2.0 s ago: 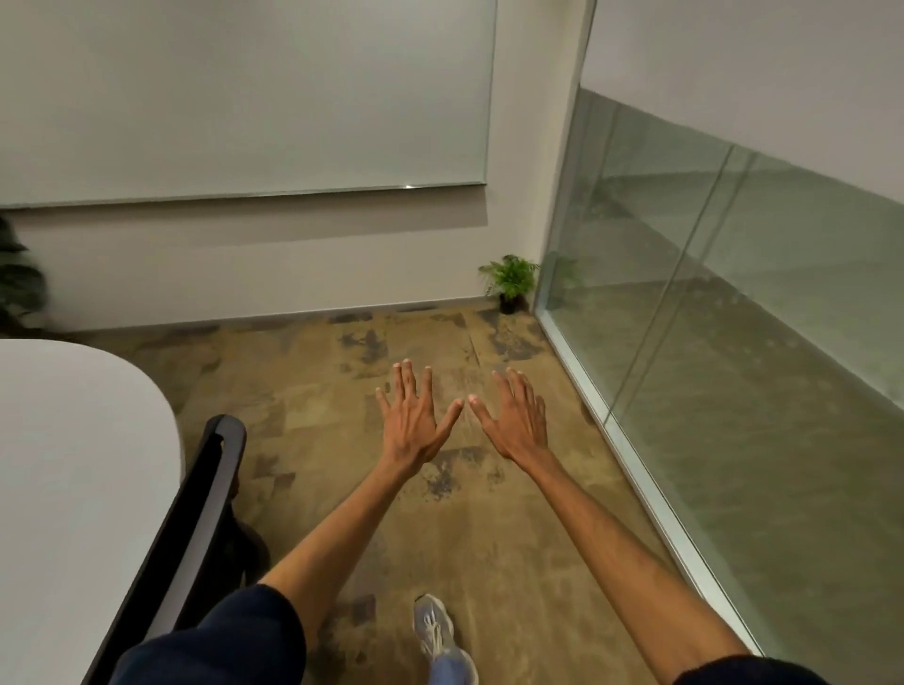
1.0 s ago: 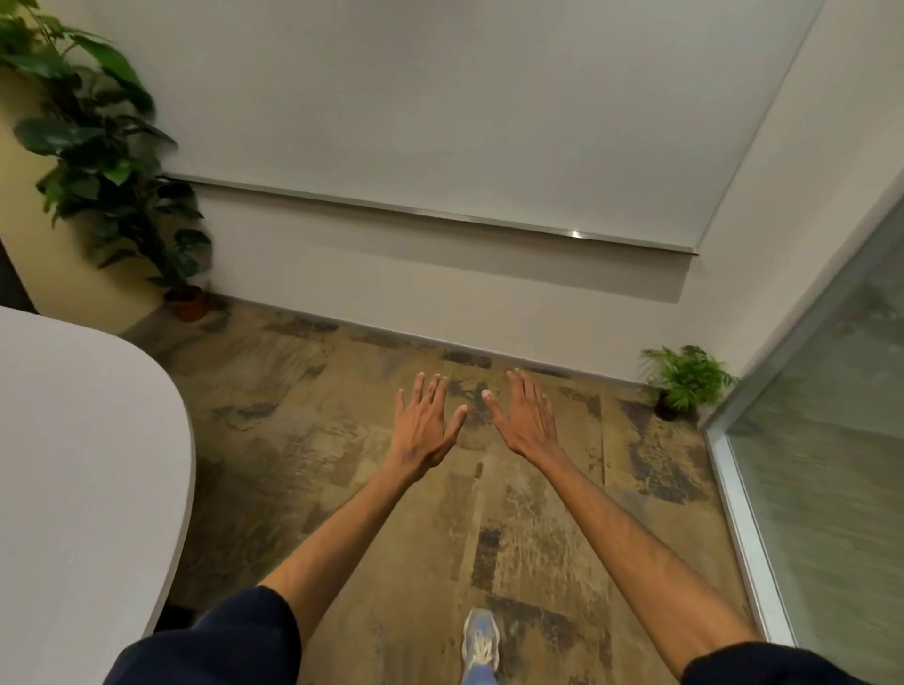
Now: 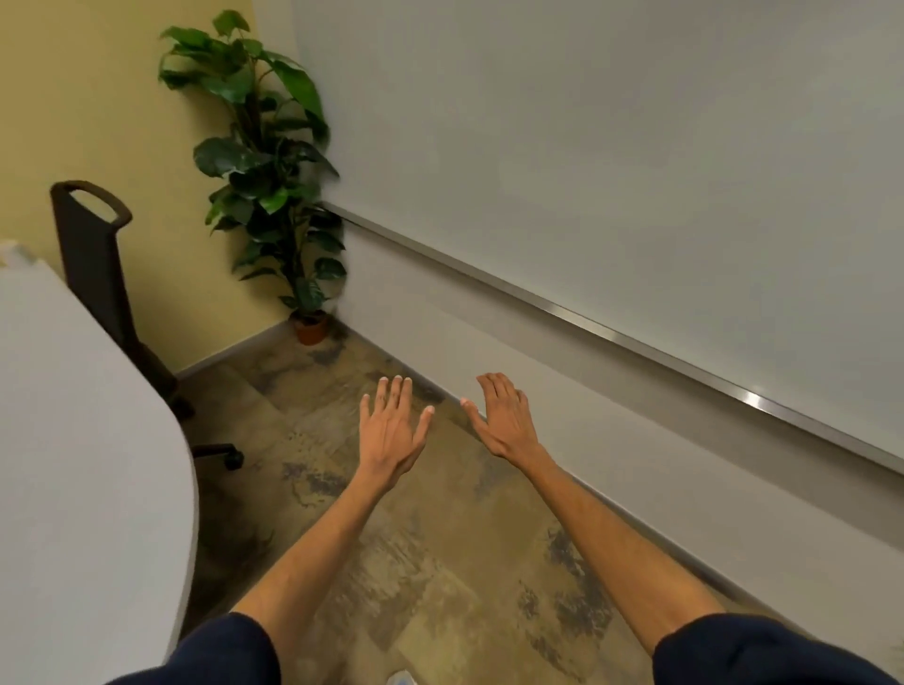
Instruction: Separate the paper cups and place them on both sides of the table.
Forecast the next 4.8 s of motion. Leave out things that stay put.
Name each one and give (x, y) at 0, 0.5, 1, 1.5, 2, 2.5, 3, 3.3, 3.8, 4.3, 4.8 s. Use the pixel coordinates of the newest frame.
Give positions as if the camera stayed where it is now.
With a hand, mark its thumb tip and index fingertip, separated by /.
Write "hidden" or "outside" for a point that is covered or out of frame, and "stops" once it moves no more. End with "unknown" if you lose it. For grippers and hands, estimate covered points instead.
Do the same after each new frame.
white paper cup: (11, 251) (11, 251) (11, 251) (11, 251) (11, 251) (11, 251) (11, 251) (11, 251) (2, 255) outside outside
white paper cup: (13, 257) (13, 257) (13, 257) (13, 257) (13, 257) (13, 257) (13, 257) (13, 257) (10, 260) outside outside
left hand: (427, 407)/(404, 379) (336, 321)/(308, 307) (298, 249)/(269, 248) (238, 224)/(215, 226) (173, 178)/(151, 179) (63, 147)/(42, 151) (20, 196)/outside (16, 219)/outside (16, 241)/outside outside (17, 194)/outside
right hand: (468, 398)/(482, 378) (359, 310)/(372, 299) (317, 241)/(323, 234) (263, 221)/(268, 215) (196, 183)/(203, 181) (114, 172)/(114, 173) (58, 192)/(48, 188) (31, 213)/(19, 210) (8, 241)/outside outside outside

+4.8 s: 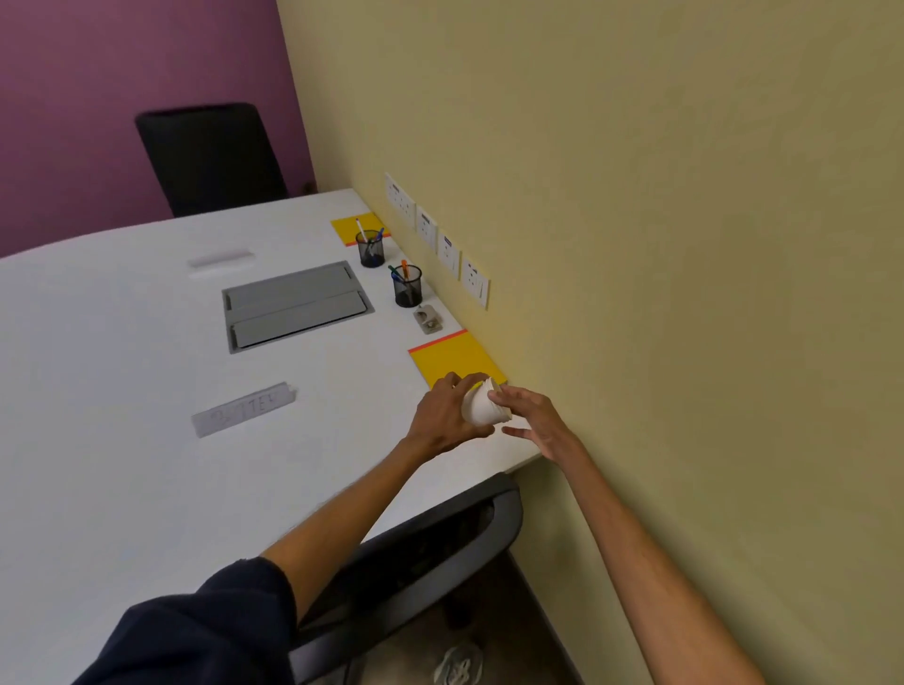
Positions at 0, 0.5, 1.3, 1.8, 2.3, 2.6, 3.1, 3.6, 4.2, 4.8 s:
white paper cup: (493, 403) (429, 383) (112, 398) (67, 407) (117, 419) (138, 431) (150, 431) stops
white paper cup: hidden (404, 395) (28, 480) outside outside (17, 489) outside outside outside outside
white paper cup: (479, 407) (393, 400) (23, 491) outside outside (6, 496) outside outside outside outside
left hand: (498, 429)/(484, 377) (403, 430)/(394, 368) (16, 517)/outside outside outside (1, 503)/outside outside outside outside outside
right hand: (490, 398)/(490, 392) (428, 379)/(439, 354) (74, 418)/(103, 377) (14, 432)/(50, 381) (67, 435)/(105, 394) (97, 442)/(124, 404) (20, 450)/(57, 416) outside outside outside

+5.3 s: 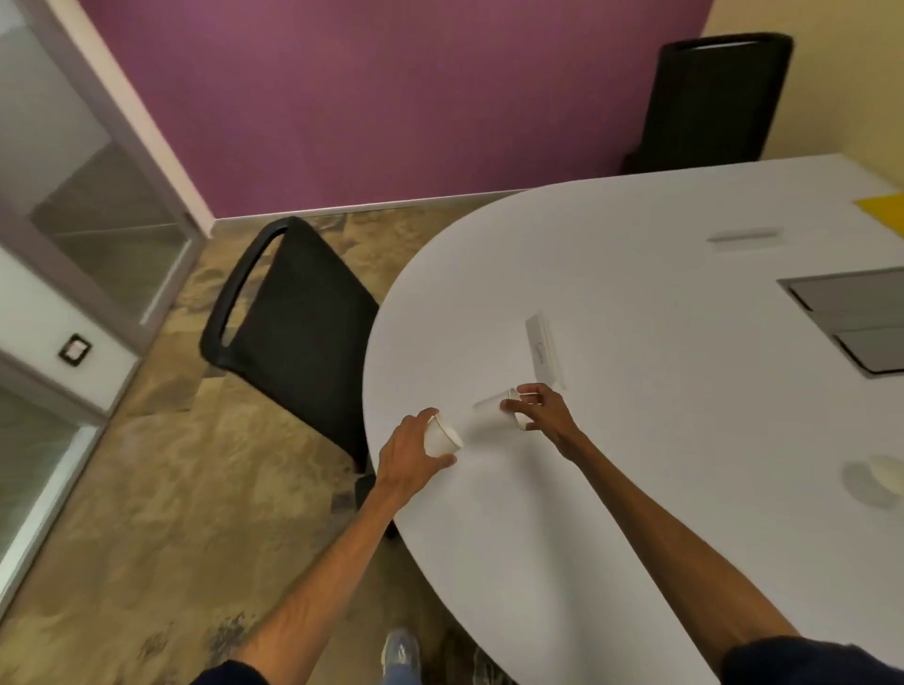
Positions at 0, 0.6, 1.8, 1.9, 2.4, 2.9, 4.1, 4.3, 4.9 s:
white paper cup: (500, 410) (579, 409) (567, 413) stops
white paper cup: (441, 436) (469, 405) (475, 402) (471, 400) (430, 394) (297, 450) outside outside (70, 236)
left hand: (460, 457)/(437, 411) (478, 432)/(470, 390) (480, 426)/(477, 380) (475, 425)/(464, 374) (437, 422)/(424, 382) (312, 471)/(285, 439) (11, 403)/outside outside (81, 249)/(63, 226)
right hand: (505, 405)/(518, 393) (552, 401)/(585, 388) (540, 378)/(584, 368) (537, 365)/(576, 355) (435, 388)/(444, 372) (299, 461)/(299, 432) (1, 383)/outside outside (83, 238)/(76, 225)

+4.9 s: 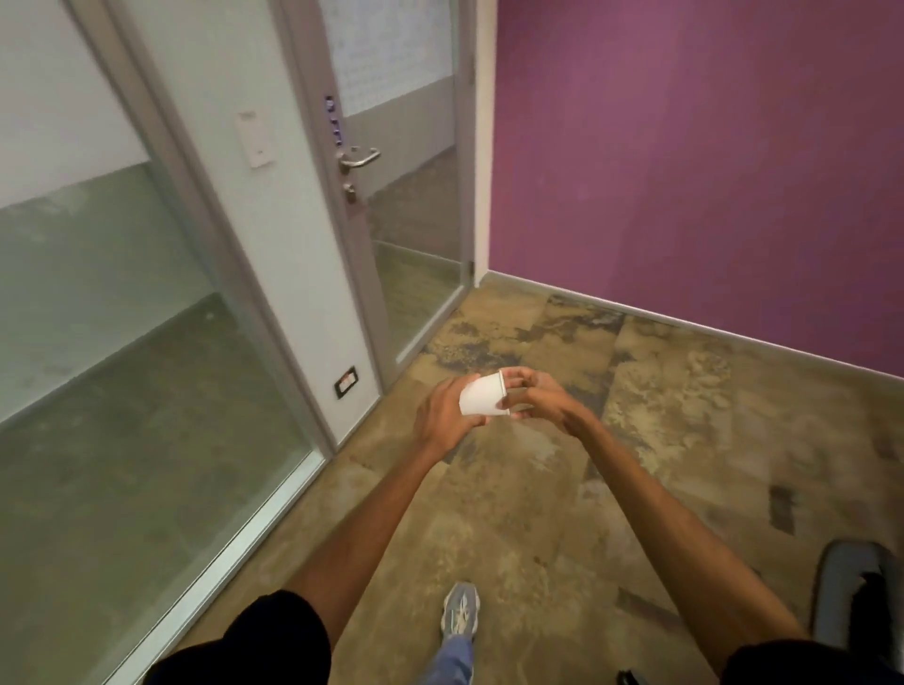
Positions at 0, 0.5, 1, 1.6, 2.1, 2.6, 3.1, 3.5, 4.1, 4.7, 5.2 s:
white paper cup: (484, 395) (597, 317) (747, 292) outside outside outside outside outside outside outside outside
left hand: (492, 423)/(478, 375) (595, 335)/(592, 304) (742, 309)/(743, 286) outside outside outside outside outside outside outside outside
right hand: (502, 410)/(495, 381) (609, 330)/(615, 308) (757, 305)/(768, 289) outside outside outside outside outside outside outside outside

